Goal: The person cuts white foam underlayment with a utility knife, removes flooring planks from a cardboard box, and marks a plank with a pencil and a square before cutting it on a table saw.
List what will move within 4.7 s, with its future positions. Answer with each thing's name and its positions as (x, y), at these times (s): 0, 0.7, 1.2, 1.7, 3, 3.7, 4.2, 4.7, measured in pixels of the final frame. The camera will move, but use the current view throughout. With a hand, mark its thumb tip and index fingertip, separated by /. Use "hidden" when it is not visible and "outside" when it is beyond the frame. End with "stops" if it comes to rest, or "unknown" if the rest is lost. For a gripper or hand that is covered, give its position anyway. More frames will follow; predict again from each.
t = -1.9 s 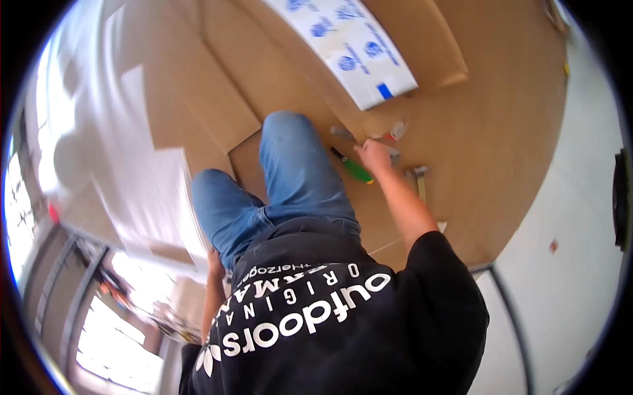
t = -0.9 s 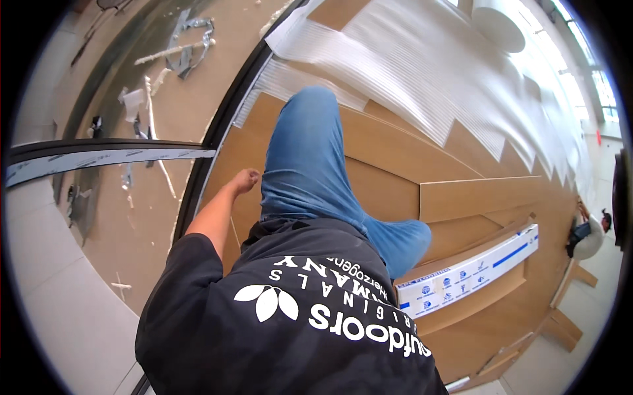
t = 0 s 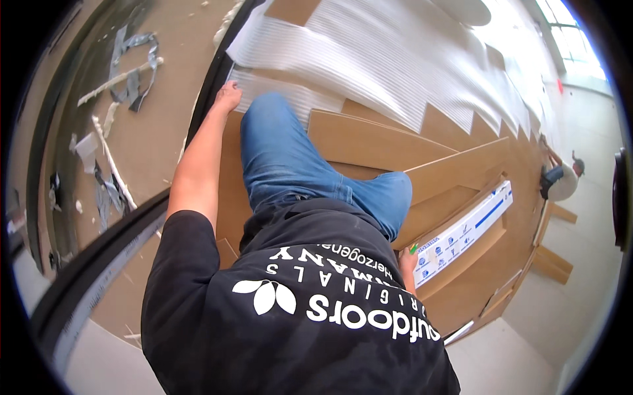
green and yellow utility knife: (413, 249) (391, 148) (348, 103) (346, 99) (346, 99) (337, 68) (265, 52) (251, 32)
white foam underlayment sheet: (386, 59) (379, 71) (368, 84) (382, 87) (377, 75) (359, 43) (345, 44) (330, 58)
left hand: (240, 90)/(237, 83) (331, 82)/(336, 77) (322, 71)/(332, 60) (319, 72)/(329, 60) (318, 83)/(323, 67) (268, 57)/(265, 43) (256, 33)/(255, 29) (260, 9)/(257, 11)
right hand: (406, 248)/(405, 253) (386, 150)/(389, 146) (351, 109)/(348, 99) (348, 105)/(347, 102) (348, 105)/(347, 99) (330, 70)/(335, 70) (260, 52)/(261, 58) (249, 30)/(249, 40)

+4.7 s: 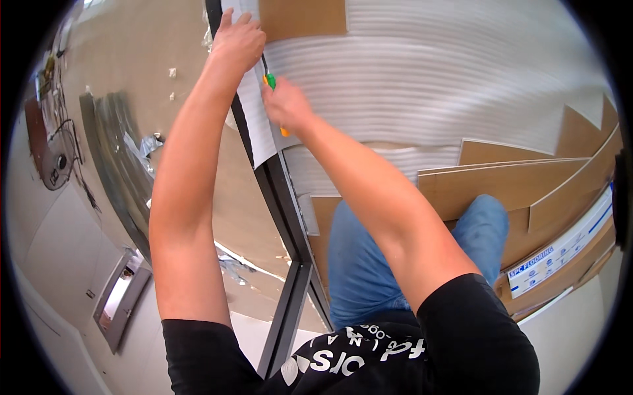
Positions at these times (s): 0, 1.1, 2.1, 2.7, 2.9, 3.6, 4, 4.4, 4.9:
green and yellow utility knife: (271, 85) (274, 126) (286, 173) (327, 146) (340, 67) (347, 52) (351, 55) (351, 59) (312, 40)
white foam underlayment sheet: (425, 79) (396, 99) (398, 104) (415, 92) (432, 73) (469, 34) (473, 7) outside outside
narrow white foam strip: hidden hidden (256, 114) (266, 98) (249, 90) (275, 74) (280, 108) (269, 98) (270, 111)
left hand: (253, 41)/(253, 42) (254, 51)/(256, 41) (254, 52)/(257, 40) (264, 64)/(236, 35) (260, 114)/(245, 112) (328, 95)/(323, 70) (318, 88)/(301, 65) (299, 76)/(275, 67) (303, 81)/(279, 71)
right hand: (267, 84)/(278, 88) (282, 141)/(286, 139) (290, 185)/(297, 183) (326, 157)/(339, 155) (334, 79)/(352, 76) (339, 62)/(356, 64) (343, 65)/(359, 65) (343, 70)/(363, 70) (321, 40)/(329, 30)

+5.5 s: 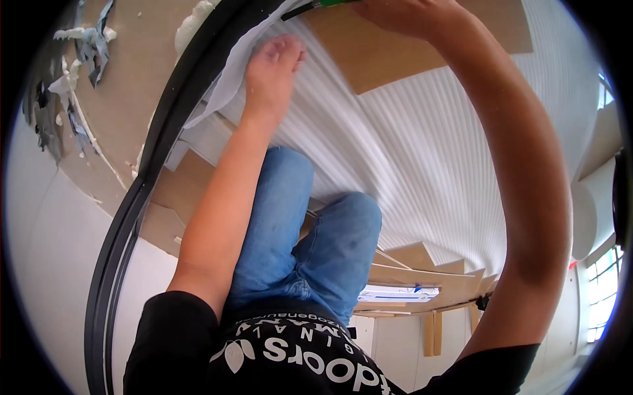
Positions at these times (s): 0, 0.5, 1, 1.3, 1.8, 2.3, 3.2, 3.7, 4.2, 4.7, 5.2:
green and yellow utility knife: (326, 3) outside outside outside outside outside hidden hidden hidden (566, 52) (564, 48)
white foam underlayment sheet: (420, 158) (427, 156) (434, 165) (440, 161) (446, 153) (468, 149) (509, 119) stops
narrow white foam strip: (231, 74) (228, 67) (240, 49) (255, 41) (280, 20) outside outside outside outside outside outside
left hand: (300, 44)/(291, 37) (279, 20)/(290, 38) (287, 17)/(294, 34) outside/(338, 10) outside/(353, 7) outside outside outside outside outside outside
right hand: (364, 1)/outside outside outside outside outside outside unknown

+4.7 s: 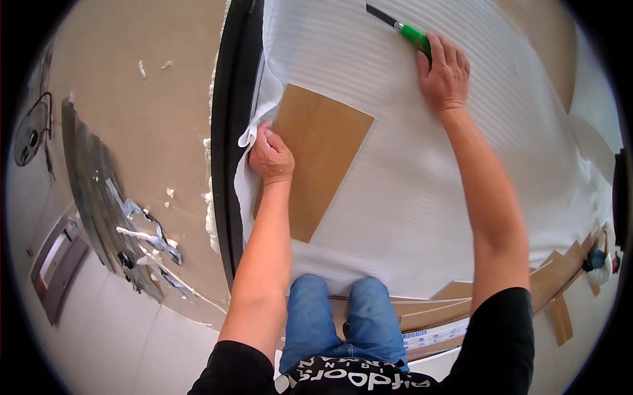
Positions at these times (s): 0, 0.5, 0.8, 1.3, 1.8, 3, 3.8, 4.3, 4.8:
green and yellow utility knife: (413, 37) (408, 35) (411, 37) (412, 38) (415, 45) (300, 60) (277, 66) hidden hidden
white foam underlayment sheet: (410, 173) (410, 173) (410, 173) (410, 173) (410, 173) (427, 174) (429, 175) (425, 174) (430, 175)
narrow white foam strip: (248, 137) (243, 139) (271, 145) (273, 147) (239, 139) (270, 182) (274, 183) (274, 181) (269, 169)
left hand: (268, 132)/(269, 123) (268, 127)/(265, 120) (239, 121)/(222, 103) (236, 105)/(234, 98) (338, 101)/(321, 62) (290, 104)/(270, 90) (302, 102)/(285, 88) (299, 98)/(261, 89) (298, 98)/(261, 88)
right hand: (420, 51)/(427, 33) (418, 50)/(425, 31) (419, 51)/(424, 31) (420, 53)/(426, 32) (424, 61)/(430, 40) (325, 53)/(303, 42) (302, 43)/(297, 36) (298, 38)/(295, 29) (305, 11)/(300, 4)

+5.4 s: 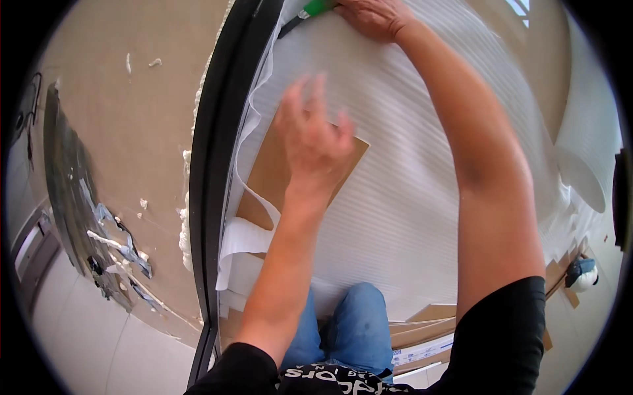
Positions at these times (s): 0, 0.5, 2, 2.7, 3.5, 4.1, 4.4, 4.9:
green and yellow utility knife: (315, 8) (309, 8) (431, 11) (443, 41) stops
white foam underlayment sheet: (410, 183) (423, 167) (413, 162) (452, 174) stops
narrow white foam strip: (243, 183) (243, 183) (243, 183) (232, 175) (259, 146) (225, 138) (196, 117) (114, 39)
left hand: (328, 109)/(299, 77) (323, 58)/(302, 29) (322, 64)/(302, 34) (236, 72)/(229, 65) (223, 43)/(222, 47) (276, 15)/(262, 9) (237, 8)/(215, 3) outside
right hand: (335, 12)/outside (333, 11)/outside (425, 35)/(435, 17) (289, 39)/(301, 7) (274, 52)/(291, 22) (272, 54)/(285, 22) (275, 52)/(288, 21) (279, 55)/(293, 24)

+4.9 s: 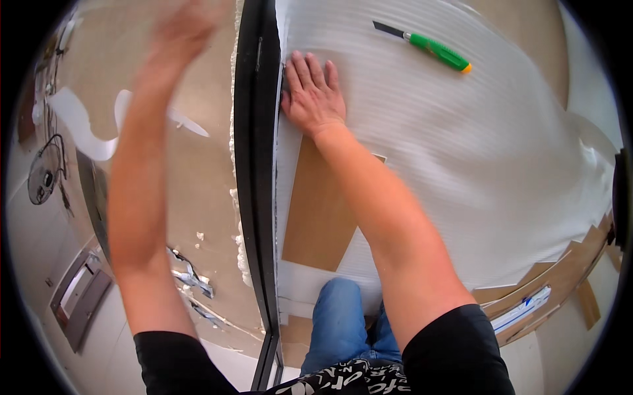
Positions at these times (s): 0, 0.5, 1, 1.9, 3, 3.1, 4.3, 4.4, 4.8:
green and yellow utility knife: (428, 47) (428, 47) (428, 47) (415, 20) outside (305, 5) (297, 40) stops
white foam underlayment sheet: (445, 168) (445, 168) (479, 179) (430, 124) (458, 126) (452, 130) stops
left hand: (211, 2)/outside (323, 23)/outside (282, 26)/(267, 2) outside outside outside outside stops
right hand: (287, 93)/(290, 62) (280, 98)/(282, 65) (319, 84)/(309, 59) (409, 33)/(419, 22) outside outside (294, 1)/(294, 1) outside (292, 0)/(287, 6)

